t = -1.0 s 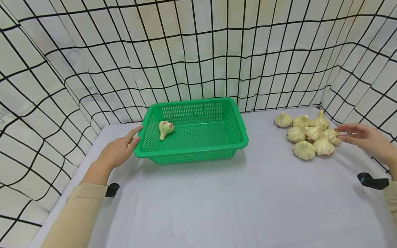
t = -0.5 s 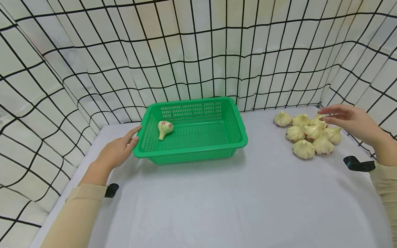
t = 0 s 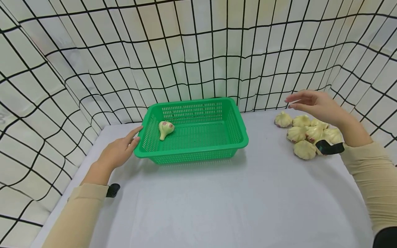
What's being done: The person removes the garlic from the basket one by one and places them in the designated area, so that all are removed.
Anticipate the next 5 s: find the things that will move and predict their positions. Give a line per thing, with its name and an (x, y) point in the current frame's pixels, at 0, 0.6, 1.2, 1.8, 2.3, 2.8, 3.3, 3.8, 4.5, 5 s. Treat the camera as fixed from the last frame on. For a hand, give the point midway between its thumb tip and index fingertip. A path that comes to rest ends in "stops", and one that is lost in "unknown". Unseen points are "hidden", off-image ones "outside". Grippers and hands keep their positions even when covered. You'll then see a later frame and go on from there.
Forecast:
white garlic bulb: (166, 128) (166, 128) (166, 128) (166, 128) (166, 128) (166, 128) (166, 128) (167, 128) (176, 127) (181, 126)
right hand: (281, 104) (237, 106) (205, 110) (184, 111) (169, 116) (157, 125) (164, 126) (165, 127) (167, 126) (171, 127)

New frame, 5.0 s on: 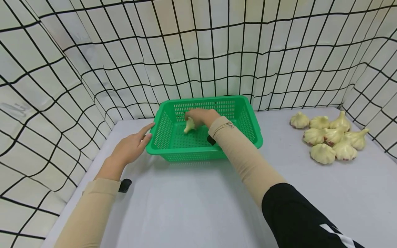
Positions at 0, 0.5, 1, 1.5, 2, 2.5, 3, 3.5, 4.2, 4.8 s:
white garlic bulb: (192, 123) (197, 124) (200, 122) (201, 116) (207, 113) (223, 112) (245, 113) (271, 114) (313, 120) (352, 134)
right hand: (183, 124) (188, 124) (192, 121) (194, 116) (199, 115) (216, 116) (240, 115) (265, 115) (307, 122) (343, 133)

